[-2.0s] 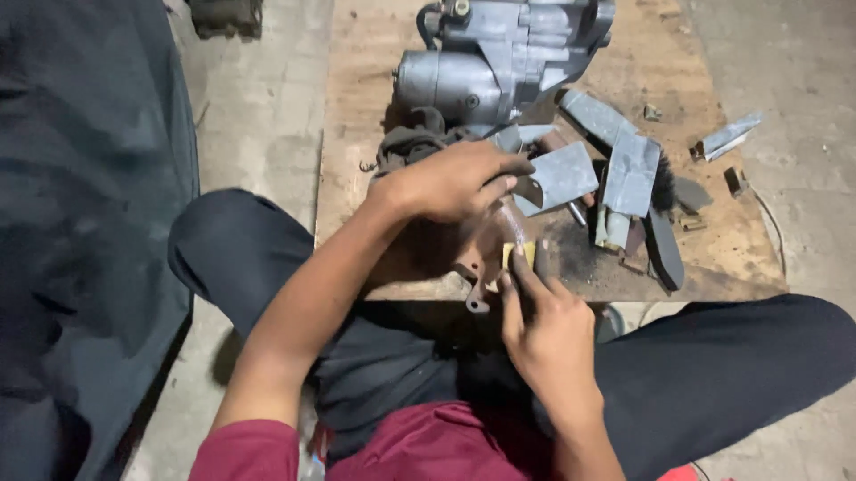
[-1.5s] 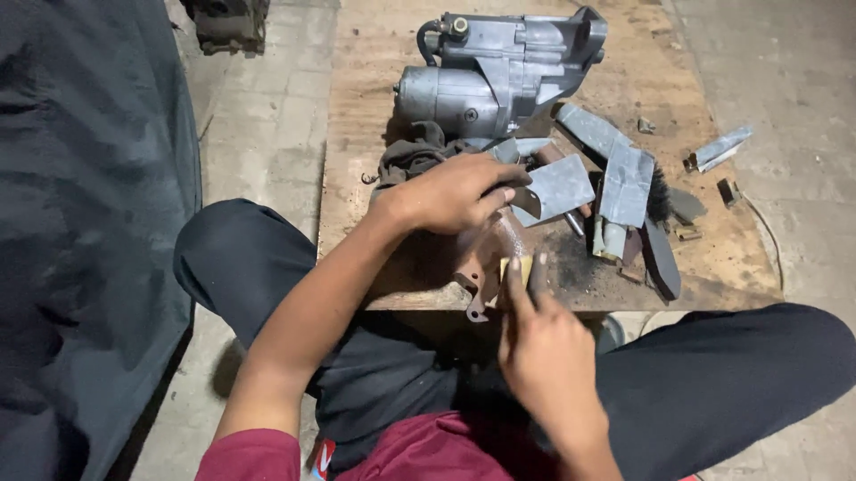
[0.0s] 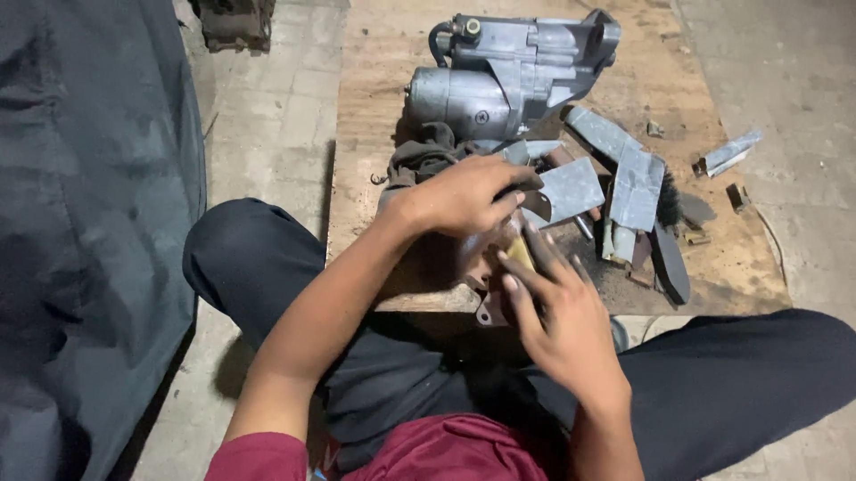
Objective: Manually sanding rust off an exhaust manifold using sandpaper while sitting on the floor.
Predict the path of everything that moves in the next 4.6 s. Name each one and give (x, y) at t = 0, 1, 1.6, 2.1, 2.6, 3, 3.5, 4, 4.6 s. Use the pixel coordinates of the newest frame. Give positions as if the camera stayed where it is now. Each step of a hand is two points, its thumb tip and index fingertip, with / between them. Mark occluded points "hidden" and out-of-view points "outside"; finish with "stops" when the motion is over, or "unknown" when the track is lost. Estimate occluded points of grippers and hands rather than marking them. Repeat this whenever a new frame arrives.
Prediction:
yellow sandpaper piece: (518, 254) (509, 230) (510, 222) (506, 227) (505, 239) (517, 273) (525, 272) (527, 273) (526, 239)
right hand: (512, 286)/(503, 262) (492, 258)/(514, 226) (498, 248)/(498, 224) (510, 260)/(512, 219) (506, 273)/(516, 233) (508, 318)/(521, 270) (520, 304)/(531, 263) (504, 298)/(526, 251) (480, 299)/(504, 248)

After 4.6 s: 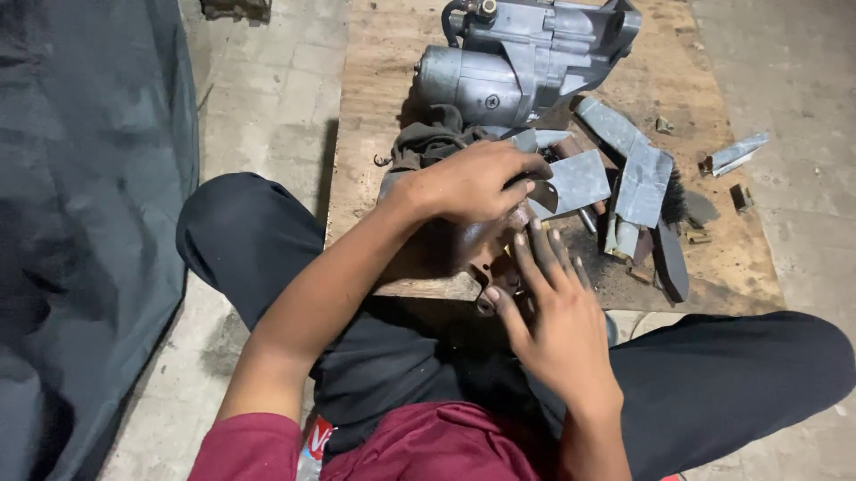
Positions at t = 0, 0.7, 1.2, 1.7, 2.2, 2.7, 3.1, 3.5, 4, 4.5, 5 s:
yellow sandpaper piece: (538, 231) (523, 216) (528, 249) (516, 224) (519, 221) (514, 220) (522, 221) (520, 216) hidden hidden hidden
right hand: (488, 290)/(514, 239) (475, 274)/(505, 221) (513, 287)/(538, 239) (484, 273)/(517, 219) (468, 280)/(511, 220) (477, 267)/(514, 212) (480, 280)/(519, 216) (476, 247)/(514, 201) (493, 237)/(514, 205) (479, 241)/(505, 203) (484, 242)/(508, 210)

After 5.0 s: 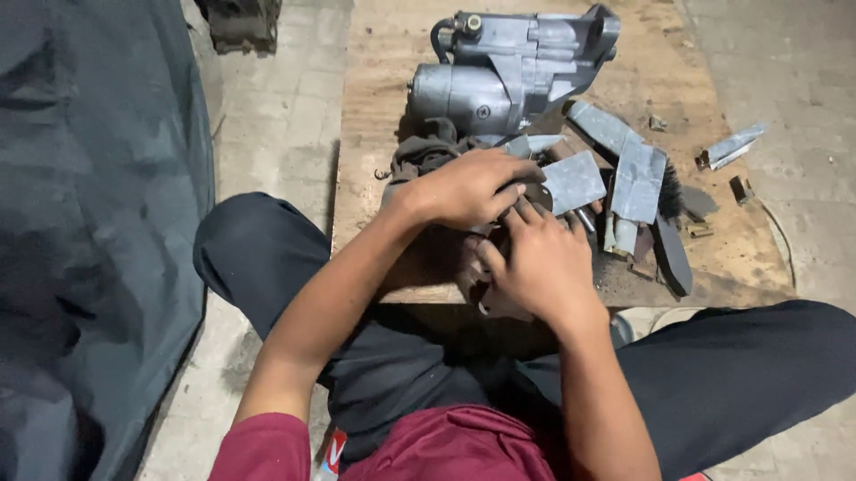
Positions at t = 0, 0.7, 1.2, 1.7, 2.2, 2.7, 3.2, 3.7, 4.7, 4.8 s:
rusty exhaust manifold: (473, 240) (477, 239) (480, 240) (473, 246) (483, 243) stops
yellow sandpaper piece: hidden (519, 217) (530, 220) (525, 226) (520, 233) (514, 239) (522, 273) (521, 246) (539, 244) (539, 245)
right hand: (485, 246)/(508, 213) (484, 260)/(507, 219) (483, 269)/(508, 225) (491, 244)/(509, 213) (496, 254)/(517, 211) (489, 275)/(518, 223) (501, 316)/(532, 255) (502, 290)/(524, 223) (491, 259)/(546, 240) (502, 244)/(541, 220)

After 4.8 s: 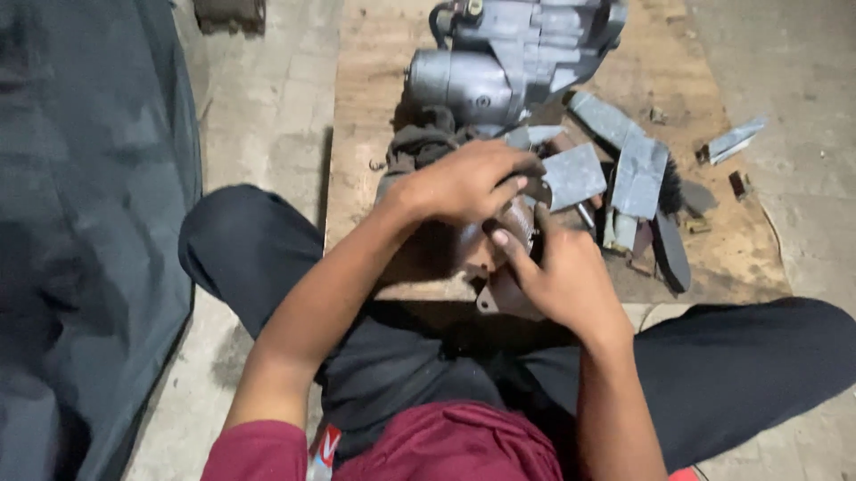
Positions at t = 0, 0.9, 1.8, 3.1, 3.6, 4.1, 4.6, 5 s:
yellow sandpaper piece: (535, 242) (532, 247) (527, 230) (522, 205) (527, 217) (529, 215) (523, 206) (517, 208)
right hand: (498, 241)/(537, 217) (488, 293)/(551, 238) (488, 277)/(540, 226) (468, 257)/(503, 218) (481, 284)/(511, 237) (476, 289)/(511, 231) (479, 266)/(508, 216) (486, 256)/(514, 210)

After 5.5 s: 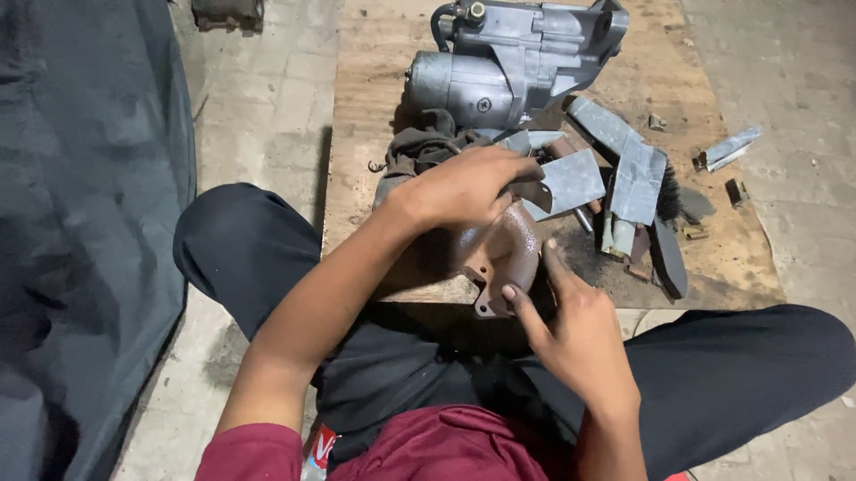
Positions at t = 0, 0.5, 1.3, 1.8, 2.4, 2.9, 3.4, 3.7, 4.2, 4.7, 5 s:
rusty exhaust manifold: (487, 243) (487, 243) (487, 244) (489, 244) (493, 220) (493, 220) (493, 220) (493, 220) (478, 240) stops
yellow sandpaper piece: hidden hidden (539, 231) (541, 230) (523, 215) (514, 213) (526, 207) (532, 231) (524, 235) (528, 251) (520, 231)
left hand: (502, 196)/(534, 171) (503, 197)/(532, 169) (512, 197)/(529, 177) (518, 196)/(531, 175) (790, 360)/(808, 312) (548, 246)/(529, 208) (619, 310)/(606, 242) (557, 161)/(557, 116) (508, 175)/(513, 167) (502, 186)/(514, 168) (502, 188)/(513, 172)
right hand: (514, 295)/(548, 248) (507, 287)/(525, 231) (493, 294)/(521, 240) (497, 301)/(521, 244) (480, 257)/(504, 229) (577, 270)/(591, 252) (521, 282)/(524, 256) (517, 303)/(515, 243) (513, 290)/(515, 244) (525, 307)/(528, 256) (514, 268)/(528, 230)

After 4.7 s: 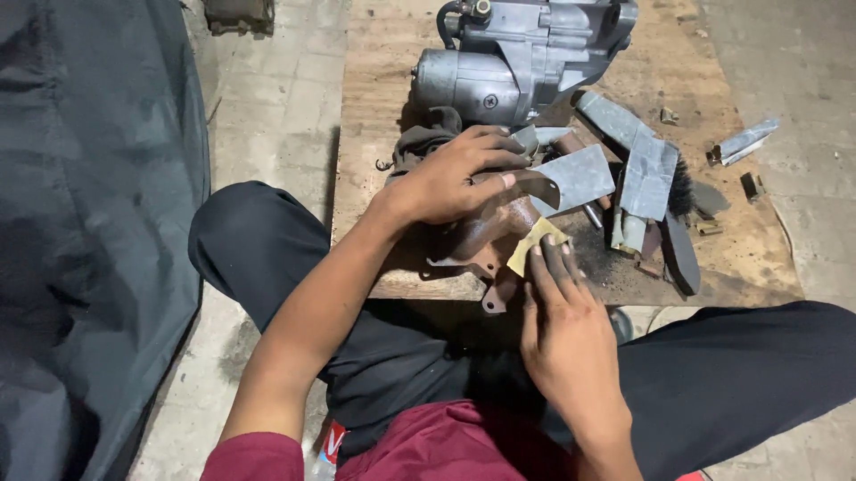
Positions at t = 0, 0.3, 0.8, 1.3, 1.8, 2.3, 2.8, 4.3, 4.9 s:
yellow sandpaper piece: (535, 247) (527, 226) (534, 247) (529, 241) (509, 222) (506, 219) (522, 238) (503, 222) (504, 220)
right hand: (531, 304)/(535, 252) (521, 264)/(535, 226) (524, 296)/(530, 254) (514, 288)/(524, 242) (507, 263)/(517, 215) (496, 253)/(513, 213) (503, 284)/(527, 240) (494, 259)/(508, 214) (492, 250)/(506, 210)

